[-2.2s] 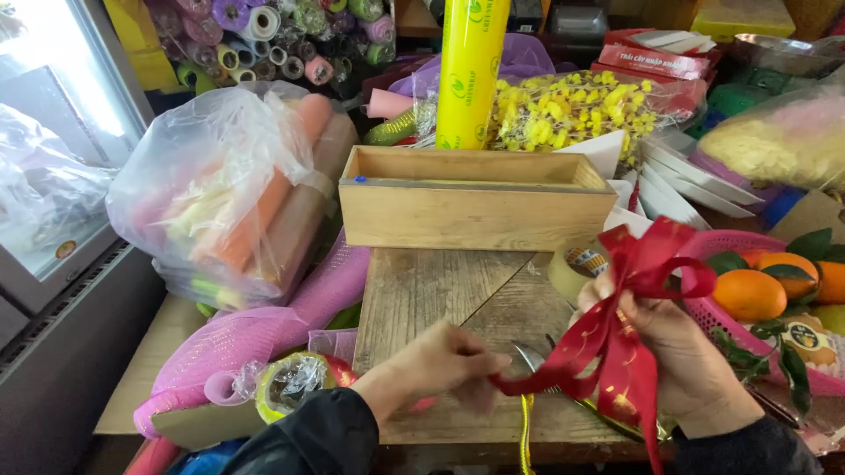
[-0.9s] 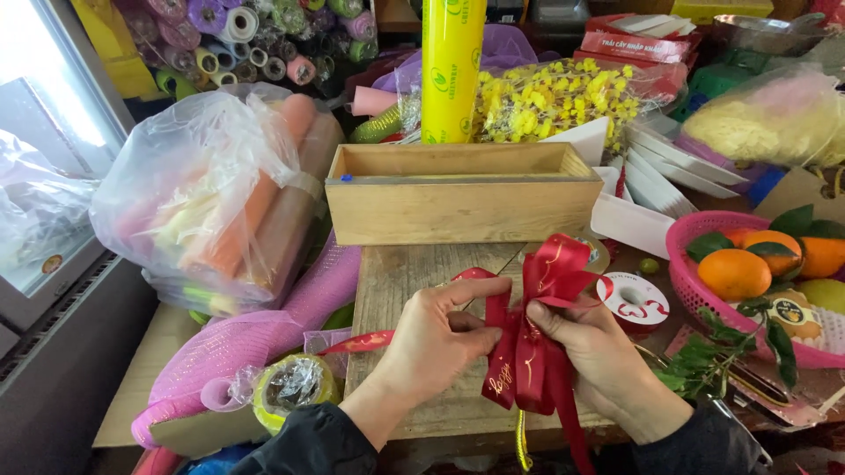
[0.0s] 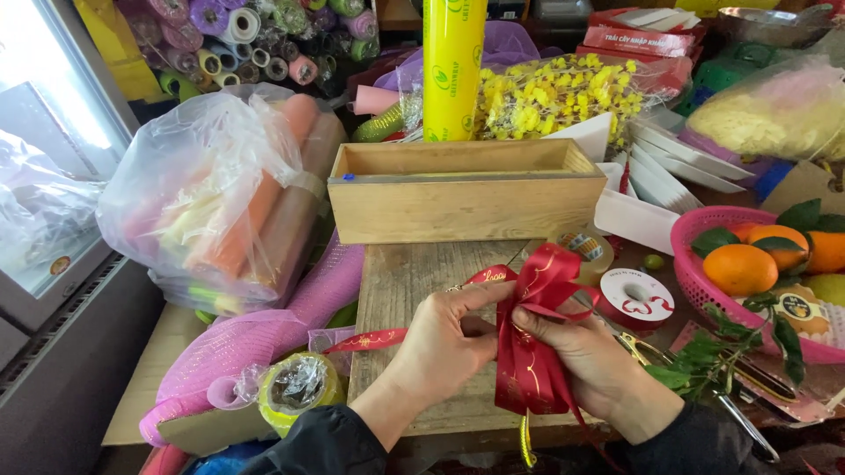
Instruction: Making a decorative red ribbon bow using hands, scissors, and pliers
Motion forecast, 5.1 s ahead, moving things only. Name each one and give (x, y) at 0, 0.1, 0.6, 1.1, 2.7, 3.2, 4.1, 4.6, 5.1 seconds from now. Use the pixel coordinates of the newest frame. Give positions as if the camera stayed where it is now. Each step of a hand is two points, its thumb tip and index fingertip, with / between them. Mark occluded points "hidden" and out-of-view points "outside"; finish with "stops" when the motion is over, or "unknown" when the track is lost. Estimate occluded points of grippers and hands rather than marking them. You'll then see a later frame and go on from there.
red ribbon bow: (532, 321) (533, 323) (522, 310) (524, 306) (334, 271) (297, 267) (369, 253) stops
gold twist tie: hidden hidden hidden hidden hidden hidden (367, 272) (417, 291) (422, 291)
yellow-handled pliers: (527, 416) (527, 416) (527, 416) (527, 416) (527, 416) (527, 416) (527, 416) (527, 416) (548, 370)
left hand: (494, 340)/(529, 288) (495, 337)/(528, 290) (504, 292)/(499, 317) (512, 295)/(504, 302) (333, 265)/(327, 263) (297, 265)/(288, 261) (371, 263)/(363, 252) stops
right hand: (516, 318)/(518, 298) (516, 320)/(516, 299) (512, 302)/(508, 293) (511, 301)/(504, 289) outside outside (449, 353)/(428, 363) (527, 423)/(580, 387) (559, 408)/(571, 384)

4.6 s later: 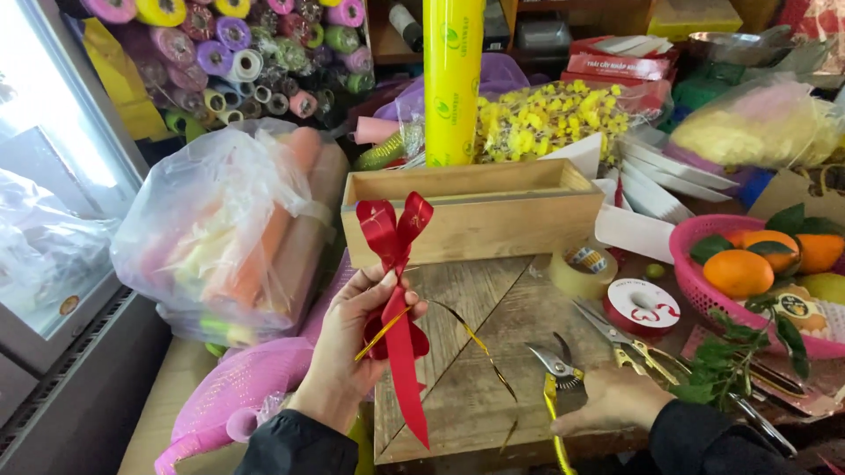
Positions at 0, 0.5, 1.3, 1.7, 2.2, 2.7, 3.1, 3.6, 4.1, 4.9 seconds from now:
red ribbon bow: (396, 274) (400, 273) (425, 285) (420, 283) (440, 294) (456, 310) (468, 316) (465, 315) (457, 307) (476, 318)
gold twist tie: (442, 307) (447, 308) (419, 345) (440, 318) (457, 328) (462, 333) (465, 326) (468, 316) (466, 309) (472, 319)
yellow-handled pliers: (561, 375) (571, 376) (561, 384) (562, 377) (596, 391) stops
left hand: (394, 279)/(387, 276) (396, 278)/(391, 276) (419, 286)/(414, 282) (417, 290)/(415, 287) (437, 297)/(428, 294) (442, 316)/(447, 313) (454, 321)/(459, 319) (458, 313)/(450, 310) (451, 303)/(443, 300) (465, 319)/(468, 292)
right hand: (550, 434)/(596, 394) (578, 417)/(587, 393) (579, 403)/(571, 388) (538, 395)/(543, 340) (499, 346)/(491, 346) (490, 355)/(499, 365) (476, 329)/(481, 333) (476, 319)/(468, 320) (482, 321)/(480, 312) (486, 311)/(473, 318)

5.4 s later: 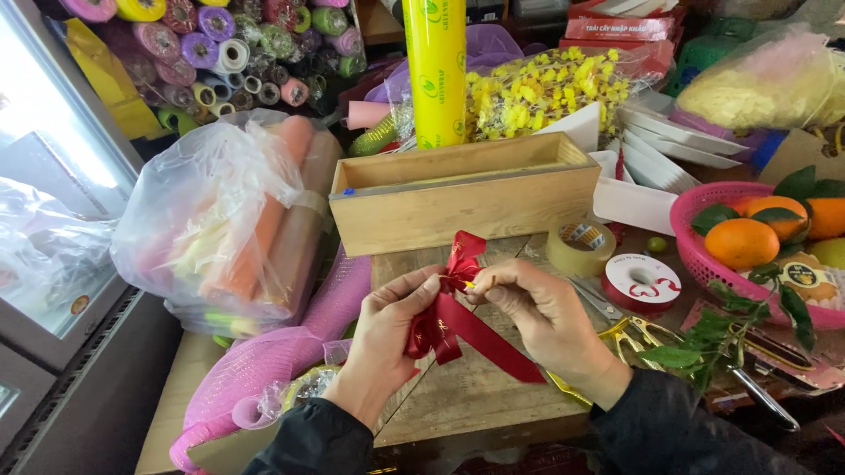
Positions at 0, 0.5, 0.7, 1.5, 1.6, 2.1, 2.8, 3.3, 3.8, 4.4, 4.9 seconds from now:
red ribbon bow: (449, 290) (458, 287) (461, 283) (482, 290) (480, 291) (470, 284) (482, 301) (498, 292) (527, 284) (548, 276) (530, 295)
gold twist tie: (466, 285) (471, 289) (479, 288) (506, 261) (496, 285) (484, 296) (500, 335) (504, 277) (535, 249) (550, 291) (533, 298)
left hand: (442, 280)/(445, 270) (447, 279)/(450, 262) (447, 279)/(449, 262) (473, 284)/(477, 273) (472, 284)/(476, 273) (465, 282)/(468, 269) (474, 290)/(480, 279) (486, 280)/(489, 271) (520, 281)/(517, 262) (525, 288)/(541, 272) (523, 303)/(523, 297)
right hand: (487, 284)/(474, 291) (498, 300)/(486, 299) (501, 296)/(495, 249) (501, 296)/(494, 298) (500, 296)/(494, 298) (500, 311)/(494, 315) (522, 314)/(496, 326) (512, 298)/(498, 298) (539, 241)/(536, 245) (546, 285)/(567, 288) (534, 282)/(558, 293)

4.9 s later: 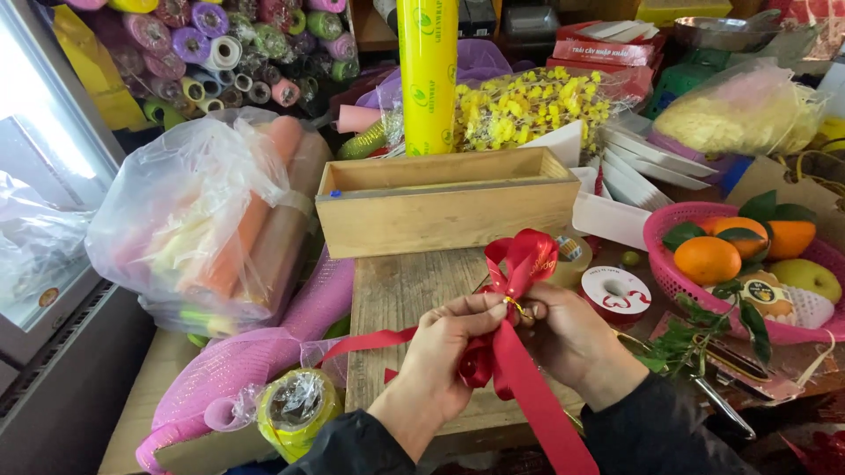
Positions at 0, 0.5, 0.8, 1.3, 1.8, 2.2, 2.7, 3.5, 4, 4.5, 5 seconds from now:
red ribbon bow: (510, 301) (489, 298) (495, 305) (490, 297) (501, 298) (493, 299) (499, 297) (459, 326) (415, 302) (439, 294) (480, 308)
gold twist tie: (512, 303) (488, 294) (497, 303) (490, 292) (502, 298) (495, 297) (501, 289) (443, 295) (416, 297) (439, 294) (482, 310)
left hand: (503, 308)/(503, 302) (481, 301)/(481, 297) (491, 310)/(495, 304) (484, 302)/(488, 301) (492, 306)/(498, 300) (487, 303)/(488, 297) (496, 309)/(494, 297) (457, 332)/(450, 321) (406, 309)/(408, 299) (436, 307)/(431, 292) (469, 293)/(445, 286)
right hand: (514, 288)/(536, 300) (501, 315)/(496, 295) (508, 299)/(502, 311) (517, 302)/(511, 288) (513, 305)/(516, 311) (518, 307)/(512, 295) (514, 303)/(512, 295) (471, 327)/(468, 322) (506, 300)/(511, 301) (466, 298)/(455, 296) (478, 303)/(472, 289)

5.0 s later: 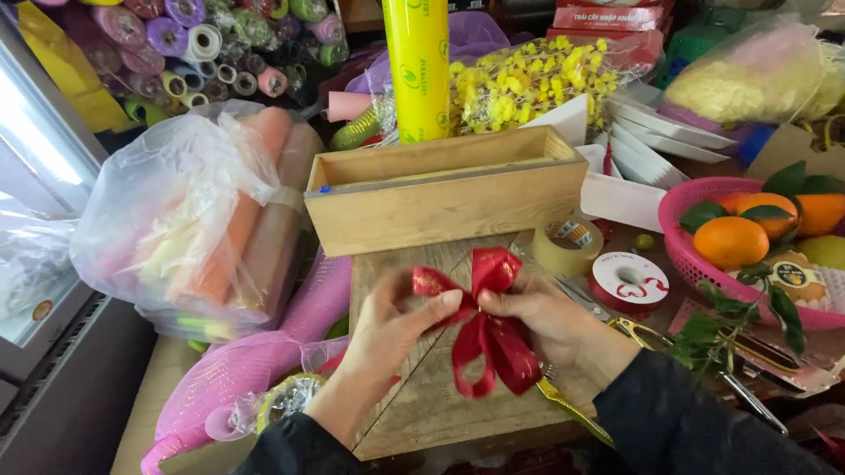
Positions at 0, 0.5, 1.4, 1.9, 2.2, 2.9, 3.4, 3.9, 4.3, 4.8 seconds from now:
red ribbon bow: (481, 310) (475, 302) (465, 303) (482, 305) (481, 306) (488, 304) (484, 316) (516, 280) (554, 256) (435, 238)
gold twist tie: (482, 311) (475, 306) (468, 302) (484, 305) (483, 306) (485, 312) (487, 317) (518, 274) hidden hidden
left hand: (465, 297)/(440, 288) (475, 315)/(460, 296) (465, 305)/(461, 293) (464, 343)/(464, 306) (474, 304)/(478, 302) (475, 312)/(463, 312) (480, 322)/(479, 310) (451, 312)/(453, 301) (440, 359)/(443, 362) (412, 316)/(386, 295)
right hand: (478, 302)/(472, 286) (475, 289)/(483, 289) (475, 293)/(469, 284) (488, 281)/(490, 297) (492, 283)/(493, 294) (497, 289)/(504, 297) (498, 322)/(484, 295) (518, 287)/(514, 273) (569, 256)/(559, 243) (461, 214)/(477, 181)

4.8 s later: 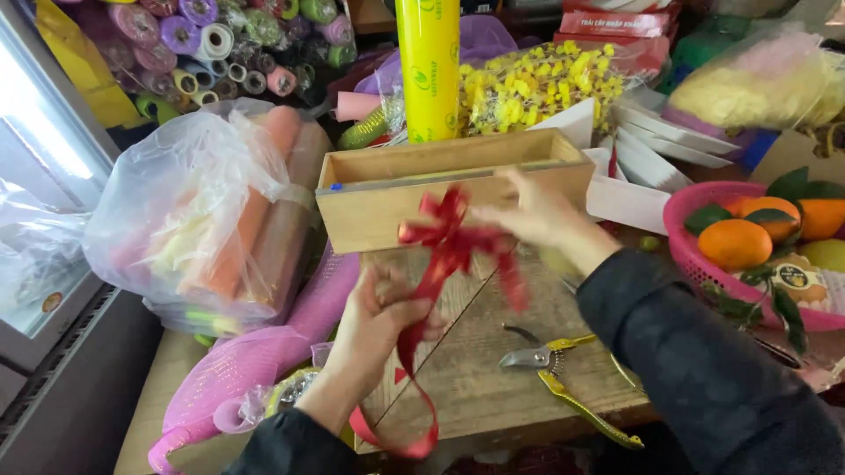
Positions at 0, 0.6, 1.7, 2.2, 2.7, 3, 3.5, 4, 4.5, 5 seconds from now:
red ribbon bow: (450, 237) (430, 289) (431, 302) (435, 293) (437, 303) (436, 303) (413, 267) (428, 272) stops
gold-handled scissors: (626, 329) (618, 326) (524, 345) (504, 342) (510, 350) (511, 351) (488, 351) (480, 326) (484, 332) (489, 336)
left hand: (427, 313)/(402, 292) (412, 345)/(425, 331) (439, 315)/(427, 246) (449, 318)/(439, 244) (452, 318)/(438, 244) (454, 320)/(438, 244) (414, 273)/(408, 230) (436, 288)/(424, 235) (430, 280)/(418, 233) (428, 281)/(416, 234)
right hand: (476, 214)/(491, 182) (650, 373)/(647, 342) (565, 393)/(522, 380) (538, 396)/(506, 370) (529, 380)/(527, 403) (525, 378)/(529, 403) (559, 367)/(481, 401) (530, 325)/(457, 384) (515, 338)/(490, 396) (513, 344)/(495, 397)

